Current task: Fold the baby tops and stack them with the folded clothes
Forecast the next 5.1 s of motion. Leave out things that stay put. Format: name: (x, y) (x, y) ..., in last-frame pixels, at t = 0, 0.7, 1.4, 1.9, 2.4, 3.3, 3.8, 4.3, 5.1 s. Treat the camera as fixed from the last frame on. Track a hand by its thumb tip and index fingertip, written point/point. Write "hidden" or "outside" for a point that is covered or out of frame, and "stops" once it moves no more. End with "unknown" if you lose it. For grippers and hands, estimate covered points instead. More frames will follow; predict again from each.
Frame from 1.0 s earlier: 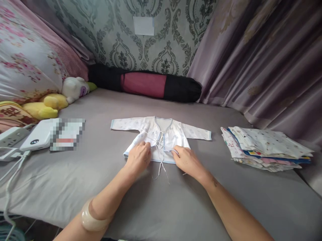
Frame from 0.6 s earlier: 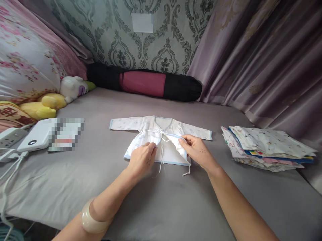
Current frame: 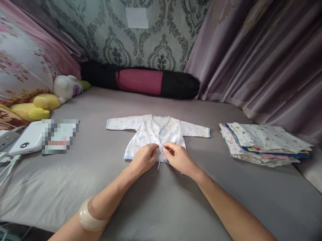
left hand: (157, 149)/(159, 150) (155, 149)/(159, 146) (130, 135)/(133, 137) (137, 136)/(135, 140) (135, 133)/(133, 134) (157, 148)/(153, 150) (153, 148)/(152, 152) (153, 148)/(151, 152) (187, 165)/(183, 164)
right hand: (163, 150)/(159, 148) (187, 157)/(184, 153) (160, 125)/(160, 126) (160, 128)/(159, 128) (163, 122)/(160, 123) (165, 126)/(160, 126) (162, 129)/(160, 126) (162, 158)/(160, 146) (187, 135)/(183, 136)

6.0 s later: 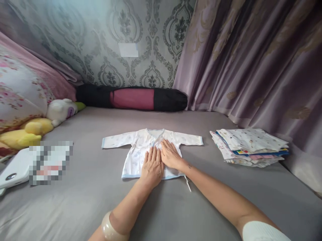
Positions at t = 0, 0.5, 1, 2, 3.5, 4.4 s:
left hand: (161, 161)/(160, 150) (165, 162)/(160, 151) (154, 152)/(148, 144) (152, 153)/(147, 144) (150, 167)/(153, 165) (152, 171)/(153, 173)
right hand: (161, 150)/(161, 142) (160, 133)/(163, 128) (153, 128)/(152, 127) (143, 129)/(140, 129) (154, 169)/(154, 156) (161, 161)/(158, 164)

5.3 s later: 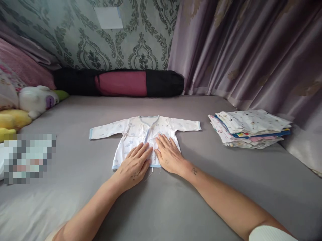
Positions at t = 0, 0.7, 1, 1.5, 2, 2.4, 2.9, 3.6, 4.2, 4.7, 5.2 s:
left hand: (149, 162)/(153, 149) (150, 161)/(153, 149) (150, 161)/(152, 149) (153, 155)/(153, 151) (168, 132)/(170, 130) (173, 131)/(170, 122) (175, 132)/(170, 120) (167, 133)/(164, 120) (145, 145)/(143, 135) (145, 148)/(142, 139) (144, 148)/(141, 138)
right hand: (156, 149)/(155, 138) (156, 125)/(159, 118) (168, 120)/(169, 115) (196, 125)/(198, 121) (195, 122)/(195, 120) (195, 113)/(193, 112) (192, 106)/(185, 105) (181, 112)/(180, 107) (176, 115)/(174, 110) unknown

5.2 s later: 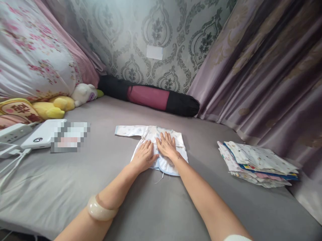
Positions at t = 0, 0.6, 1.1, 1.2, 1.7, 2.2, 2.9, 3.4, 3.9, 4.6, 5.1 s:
left hand: (157, 154)/(155, 145) (157, 155)/(154, 146) (157, 155)/(155, 146) (157, 155)/(154, 146) (157, 155)/(154, 146) (157, 155)/(154, 145) (162, 160)/(161, 149) (162, 160)/(161, 148) (156, 153)/(157, 147) (132, 137)/(136, 135) (119, 134)/(118, 132)
right hand: (157, 139)/(161, 133) (156, 141)/(156, 134) (166, 133)/(163, 135) (166, 133)/(164, 135) (169, 132)/(167, 131) (166, 136)/(172, 132) (172, 137)/(177, 133) (176, 138)/(182, 134) (159, 137)/(161, 131) (131, 123)/(128, 124) (126, 128)/(123, 126)

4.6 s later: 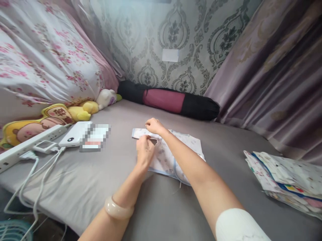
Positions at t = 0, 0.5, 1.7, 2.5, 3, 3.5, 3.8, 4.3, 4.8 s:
white baby top with blue trim: (176, 155) (177, 153) (181, 159) (179, 156) stops
left hand: (148, 141)/(152, 140) (136, 138)/(135, 135) (167, 154)/(171, 152) (167, 143)/(170, 140) (176, 141)/(175, 137) (175, 143)/(175, 136) (174, 143)/(174, 136) (175, 146)/(175, 136) (177, 162)/(179, 149)
right hand: (148, 127)/(144, 128) (142, 131)/(139, 129) (184, 131)/(181, 129) (185, 140)/(186, 134) (179, 144)/(178, 137) (179, 144)/(177, 138) (183, 145)/(182, 138) (183, 148)/(183, 140) (181, 162)/(179, 150)

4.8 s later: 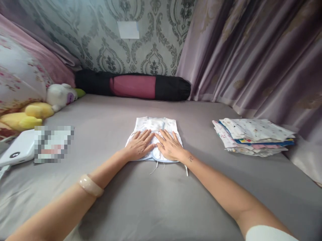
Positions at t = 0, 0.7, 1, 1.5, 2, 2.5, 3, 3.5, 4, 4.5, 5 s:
left hand: (154, 145)/(155, 133) (152, 159)/(155, 148) (149, 159)/(150, 157) (149, 155)/(148, 158) (151, 154)/(152, 151) (128, 154)/(139, 150) (129, 153)/(141, 147) (127, 159)/(140, 151) (134, 136)/(142, 129) (138, 129)/(141, 128) (136, 124)/(136, 126)
right hand: (158, 144)/(156, 133) (161, 153)/(158, 141) (161, 153)/(157, 143) (155, 162)/(154, 157) (158, 153)/(155, 153) (181, 155)/(167, 148) (182, 152)/(168, 151) (190, 156)/(171, 153) (180, 134)/(168, 127) (176, 129)/(168, 124) (176, 125)/(177, 124)

